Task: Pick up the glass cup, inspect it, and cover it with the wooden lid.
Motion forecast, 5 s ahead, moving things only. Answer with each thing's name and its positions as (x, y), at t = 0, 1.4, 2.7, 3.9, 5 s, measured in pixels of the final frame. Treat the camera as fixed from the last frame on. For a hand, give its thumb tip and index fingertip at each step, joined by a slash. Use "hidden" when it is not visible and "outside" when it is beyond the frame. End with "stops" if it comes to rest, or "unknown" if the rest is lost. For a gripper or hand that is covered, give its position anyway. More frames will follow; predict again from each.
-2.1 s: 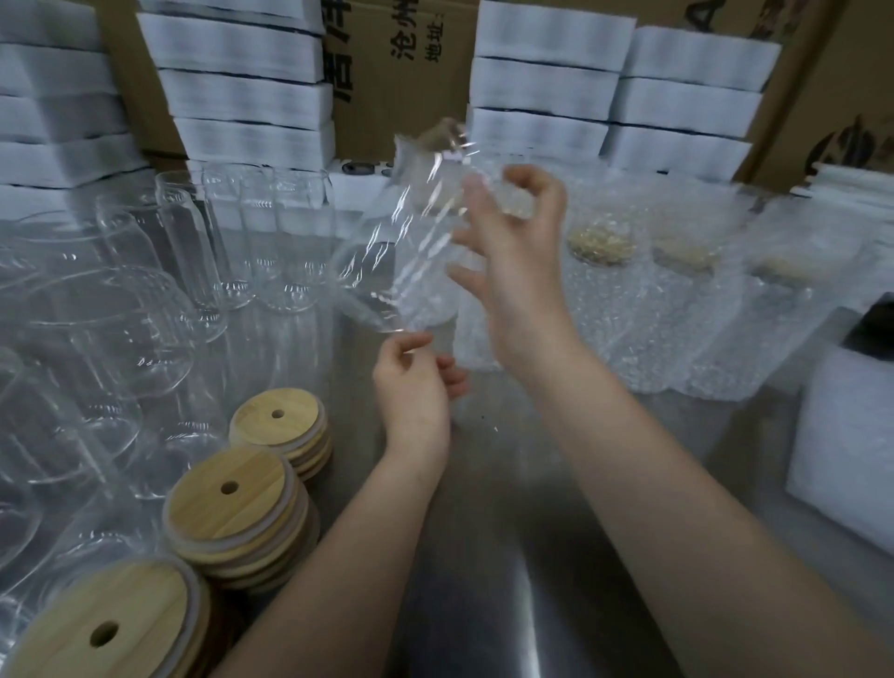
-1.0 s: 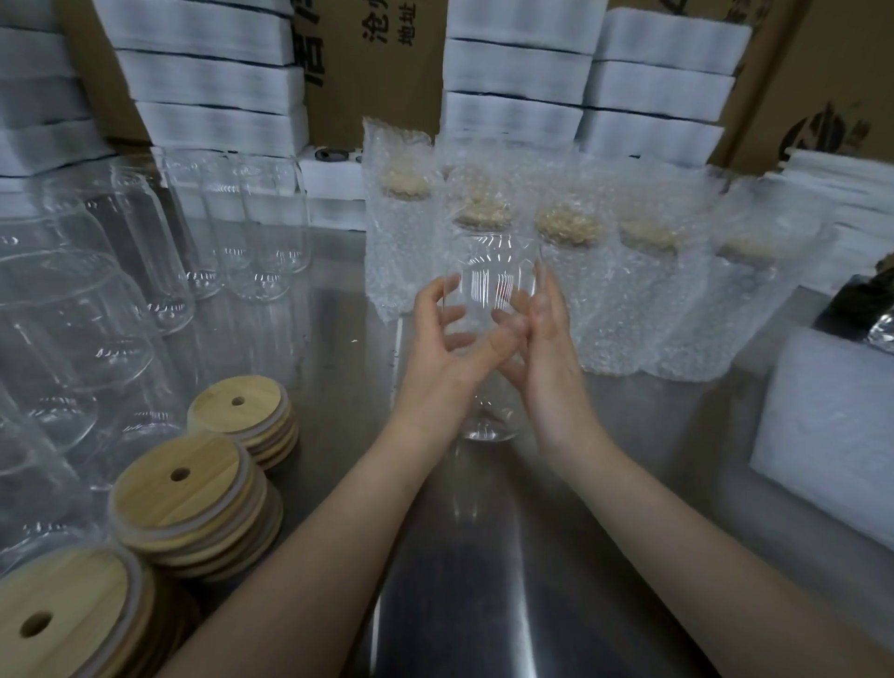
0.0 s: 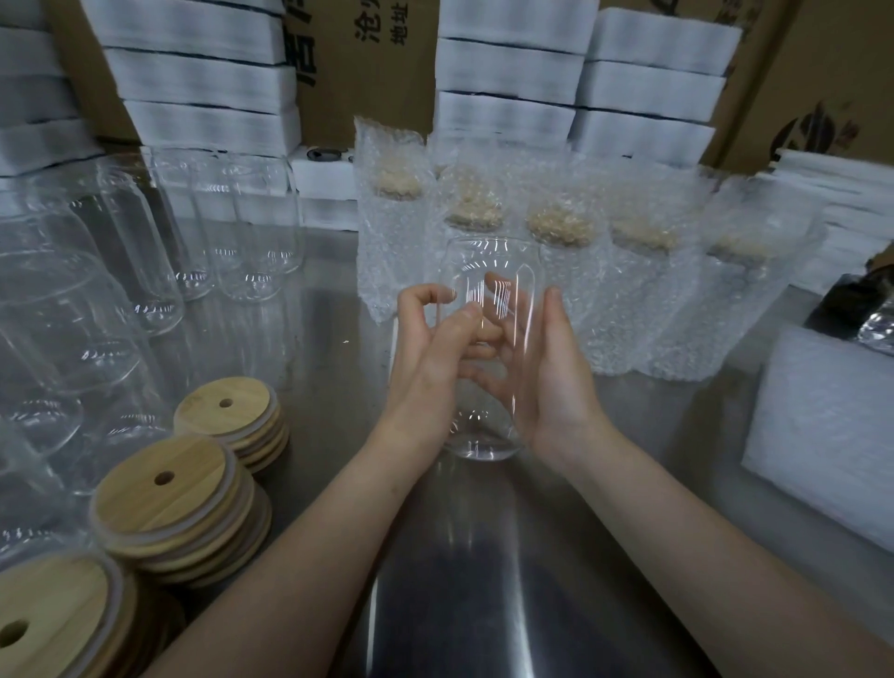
clear glass cup: (490, 350) (496, 355) (494, 356) (510, 367) (517, 334)
left hand: (482, 311)/(461, 301) (498, 299)/(476, 273) (481, 294)/(484, 273) (503, 322)/(505, 295) (493, 313)/(510, 299)
right hand: (545, 291)/(479, 282) (536, 289)/(480, 305) (534, 291)/(476, 303) (541, 297)/(510, 324) (582, 294)/(543, 271)

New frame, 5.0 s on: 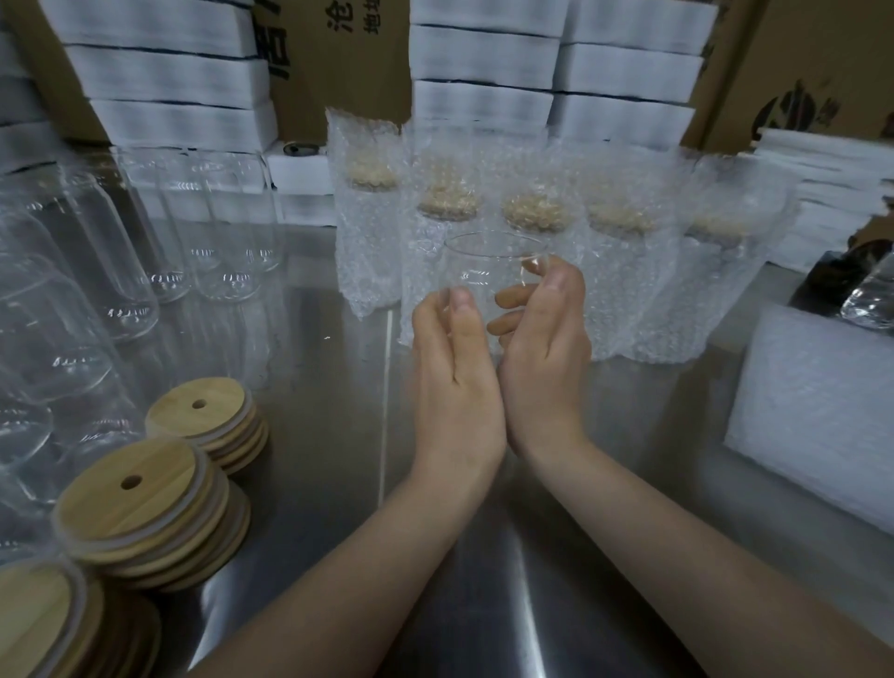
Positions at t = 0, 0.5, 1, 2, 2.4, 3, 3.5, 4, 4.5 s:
clear glass cup: (489, 322) (454, 348) (463, 353) (473, 293) (468, 303) (468, 315) (461, 320) (452, 305) (457, 308)
left hand: (460, 300)/(481, 286) (381, 270)/(450, 292) (390, 272)/(467, 298) (521, 342)/(438, 261) (507, 348)/(430, 261) (511, 359)/(454, 258) (499, 363)/(461, 265) (491, 349)/(422, 252) (492, 358)/(424, 260)
right hand: (552, 278)/(515, 257) (517, 263)/(450, 281) (516, 261)/(455, 267) (526, 236)/(484, 243) (521, 264)/(477, 249) (523, 260)/(498, 272) (485, 275)/(508, 278) (476, 327)/(467, 255) (513, 285)/(479, 257)

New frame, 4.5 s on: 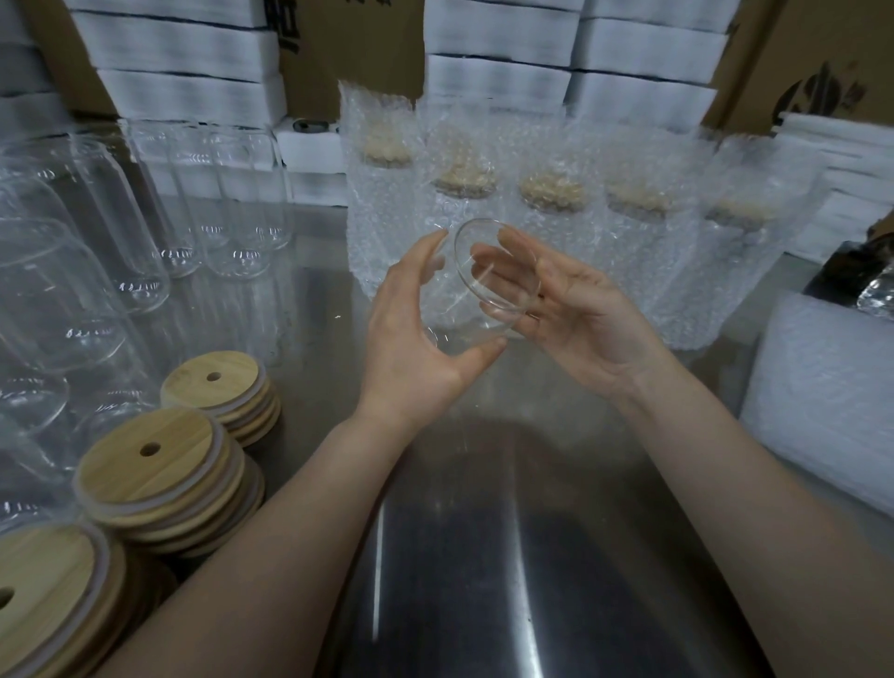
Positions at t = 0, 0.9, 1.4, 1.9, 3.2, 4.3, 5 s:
clear glass cup: (472, 287) (471, 297) (443, 267) (393, 278) (395, 298) (416, 307) (411, 307)
left hand: (507, 338)/(440, 237) (502, 347)/(469, 242) (493, 300)/(406, 223) (346, 235)/(402, 268) (337, 246)/(426, 272) (359, 265)/(454, 275) (351, 271)/(441, 273)
right hand: (531, 263)/(496, 235) (496, 281)/(516, 255) (523, 259)/(493, 219) (422, 355)/(442, 252) (461, 308)/(434, 252) (390, 363)/(469, 278) (456, 271)/(474, 282)

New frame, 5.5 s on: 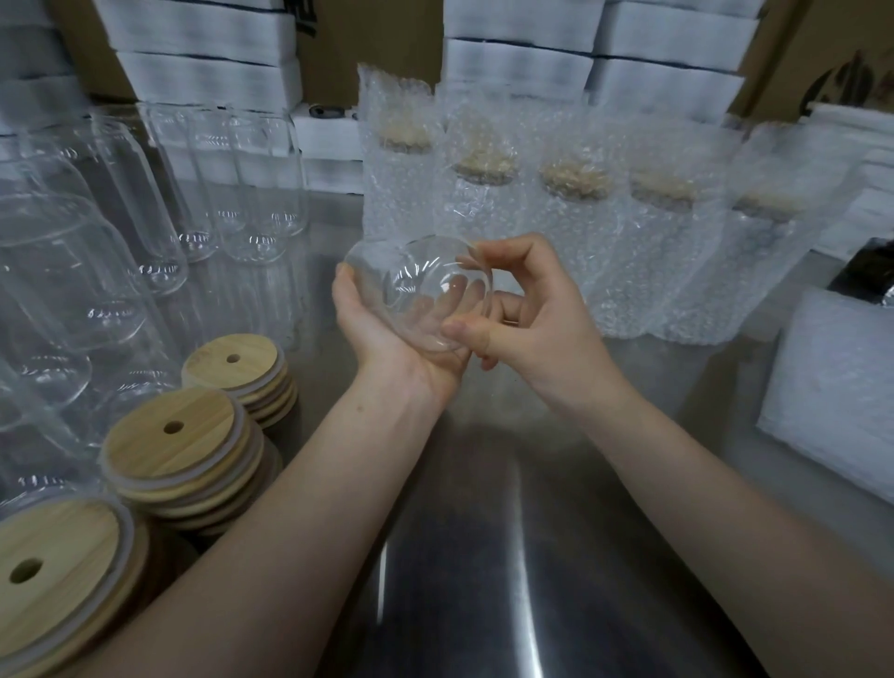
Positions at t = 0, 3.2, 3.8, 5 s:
clear glass cup: (420, 289) hidden (491, 273) (474, 267)
round wooden lid: (173, 435) hidden (628, 266) (580, 305)

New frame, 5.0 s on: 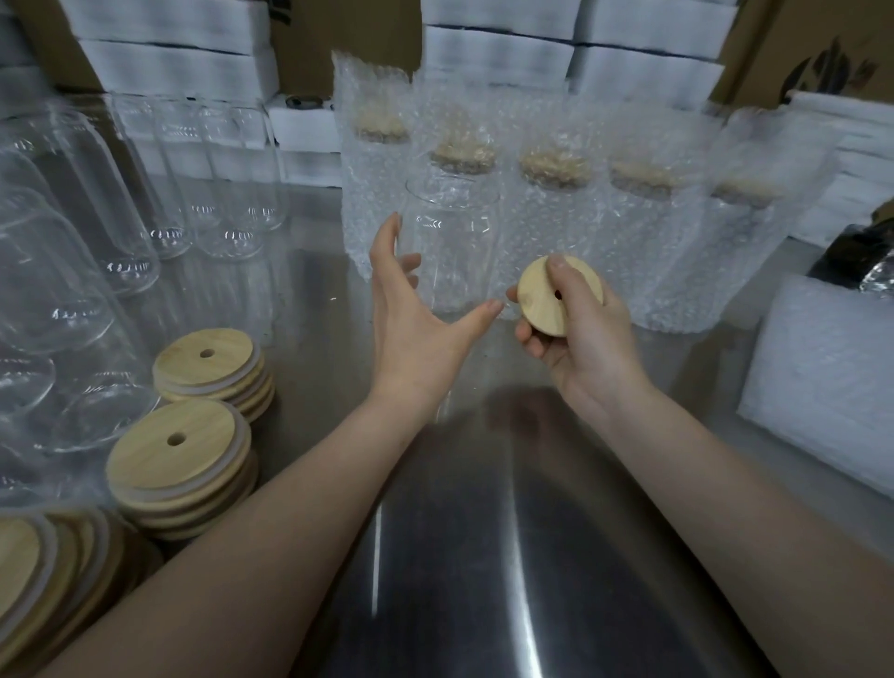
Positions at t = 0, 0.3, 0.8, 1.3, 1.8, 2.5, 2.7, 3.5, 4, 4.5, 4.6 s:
clear glass cup: (453, 259) (445, 256) (410, 253) stops
round wooden lid: (560, 295) (541, 289) (532, 286) (547, 295) (539, 294) (528, 282) (535, 295) (521, 289) (518, 285) (527, 285) (531, 292)
left hand: (501, 301)/(400, 217) (495, 299)/(396, 217) (468, 285)/(367, 213) stops
right hand: (546, 259)/(538, 267) (550, 271)/(512, 272) (498, 311)/(511, 260) (497, 287)/(527, 261) (553, 262)/(515, 269) (507, 268)/(525, 254) (514, 275)/(533, 268) (534, 277)/(522, 242) (495, 300)/(529, 254) (503, 286)/(527, 245) (505, 282)/(532, 255)

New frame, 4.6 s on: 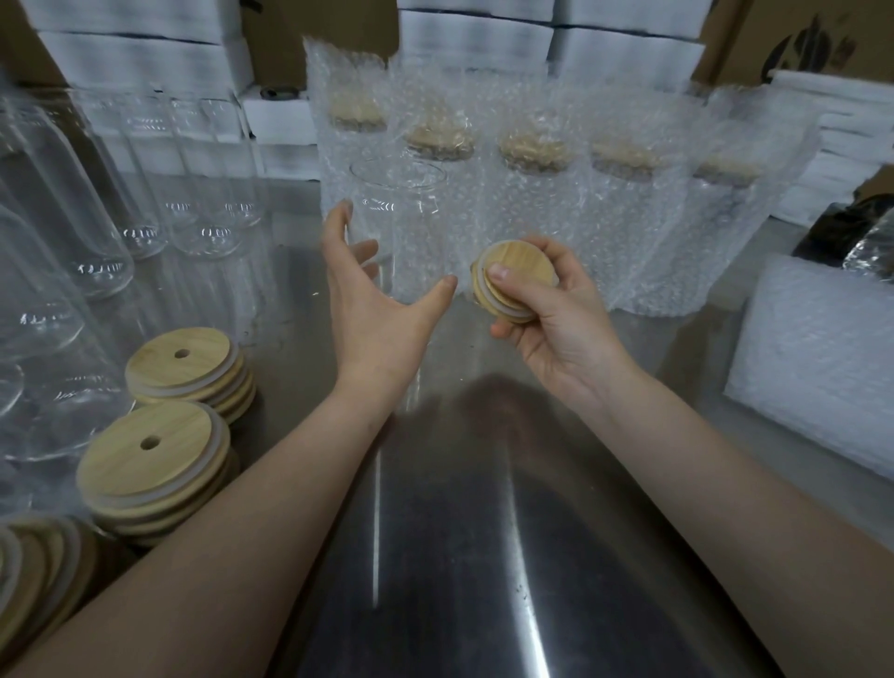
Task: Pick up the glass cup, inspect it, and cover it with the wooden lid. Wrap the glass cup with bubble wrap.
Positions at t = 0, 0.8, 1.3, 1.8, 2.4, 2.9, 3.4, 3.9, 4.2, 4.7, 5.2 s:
clear glass cup: (397, 243) (451, 253) (463, 271) (461, 272) (454, 269) (375, 244) (334, 249) stops
round wooden lid: (514, 280) (559, 239) (544, 233) (537, 232) (528, 228) (383, 159) (324, 163) stops
bubble wrap bag: (817, 344) (817, 344) (817, 344) (817, 344) (817, 344) (817, 344) (825, 346) (792, 315) (680, 338) (614, 344) (566, 353)
left hand: (455, 276)/(350, 205) (460, 301)/(413, 189) (450, 319)/(464, 206) (450, 320)/(458, 207) (445, 315)/(452, 204) (432, 266)/(316, 190) (395, 258)/(269, 200) (403, 237)/(264, 149) (472, 247)/(455, 186) (502, 357)/(510, 334) (499, 314)/(485, 320)
right hand: (487, 271)/(514, 242) (582, 212)/(560, 186) (533, 241)/(535, 179) (526, 241)/(539, 180) (516, 241)/(520, 183) unknown

